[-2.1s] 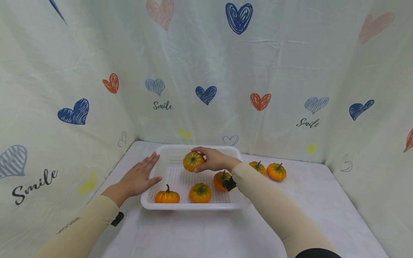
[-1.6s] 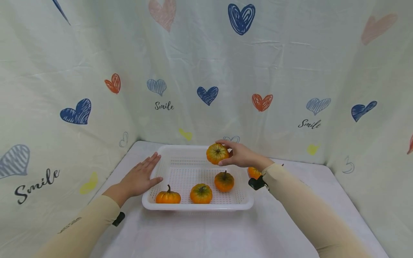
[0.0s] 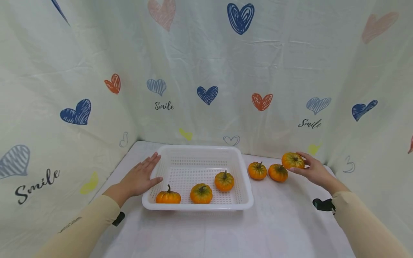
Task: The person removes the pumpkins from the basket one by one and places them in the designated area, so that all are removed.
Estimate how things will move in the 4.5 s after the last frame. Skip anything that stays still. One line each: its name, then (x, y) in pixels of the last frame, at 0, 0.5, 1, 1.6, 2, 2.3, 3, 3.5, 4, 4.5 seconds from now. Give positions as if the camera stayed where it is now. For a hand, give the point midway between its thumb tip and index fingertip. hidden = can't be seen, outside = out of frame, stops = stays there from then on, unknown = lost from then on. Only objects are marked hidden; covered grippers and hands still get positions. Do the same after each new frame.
small orange pumpkin: (292, 161) (302, 167) (306, 172) (298, 175) stops
right hand: (293, 161) (303, 167) (308, 172) (301, 175) (300, 175) (300, 174) (310, 173) (295, 144) (271, 137) (253, 137)

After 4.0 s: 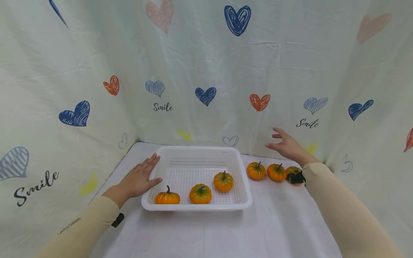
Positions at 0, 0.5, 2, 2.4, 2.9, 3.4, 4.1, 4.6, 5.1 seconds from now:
right hand: (269, 137) (252, 137) (192, 155) (177, 170) (169, 184) (167, 196) (169, 194) stops

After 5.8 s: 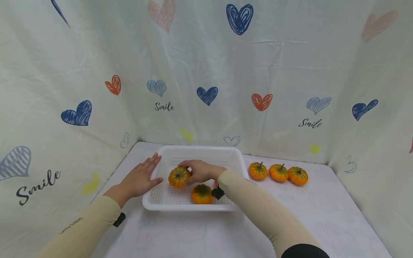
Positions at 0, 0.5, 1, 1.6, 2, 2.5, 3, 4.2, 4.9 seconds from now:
small orange pumpkin: (179, 178) (189, 170) (200, 165) (223, 155) (243, 154) (258, 161) (267, 175) (264, 190) (265, 191)
right hand: (178, 178) (188, 171) (199, 165) (222, 154) (243, 153) (259, 161) (269, 175) (266, 190) (266, 192)

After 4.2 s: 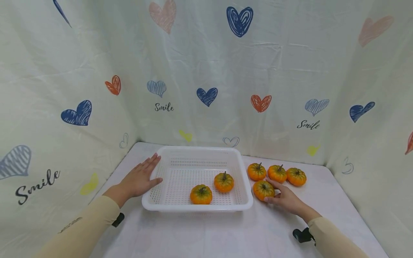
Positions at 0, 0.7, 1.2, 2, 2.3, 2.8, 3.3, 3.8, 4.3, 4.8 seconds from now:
right hand: (264, 191) (265, 192) (265, 193) (276, 183) (270, 168) (234, 153) (208, 161) (194, 173) (194, 186) (194, 186)

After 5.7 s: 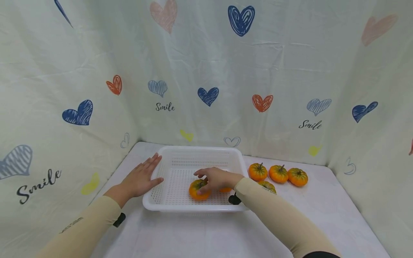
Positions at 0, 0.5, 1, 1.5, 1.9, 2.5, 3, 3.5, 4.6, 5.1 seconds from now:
small orange pumpkin: (199, 190) (198, 190) (198, 191) (197, 187) (197, 181) (200, 167) (208, 161) (223, 157) (259, 160) (273, 166)
right hand: (193, 186) (194, 192) (193, 193) (193, 189) (193, 182) (196, 167) (203, 162) (219, 156) (258, 160) (271, 166)

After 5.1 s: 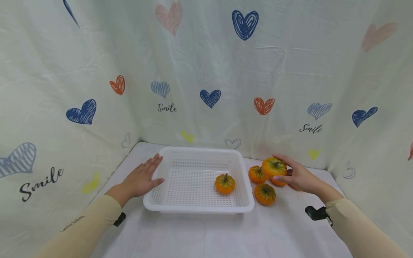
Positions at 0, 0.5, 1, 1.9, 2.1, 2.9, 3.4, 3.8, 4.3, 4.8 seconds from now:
small orange pumpkin: (274, 168) (283, 177) (286, 186) (287, 195) stops
right hand: (272, 168) (282, 176) (286, 186) (286, 194) stops

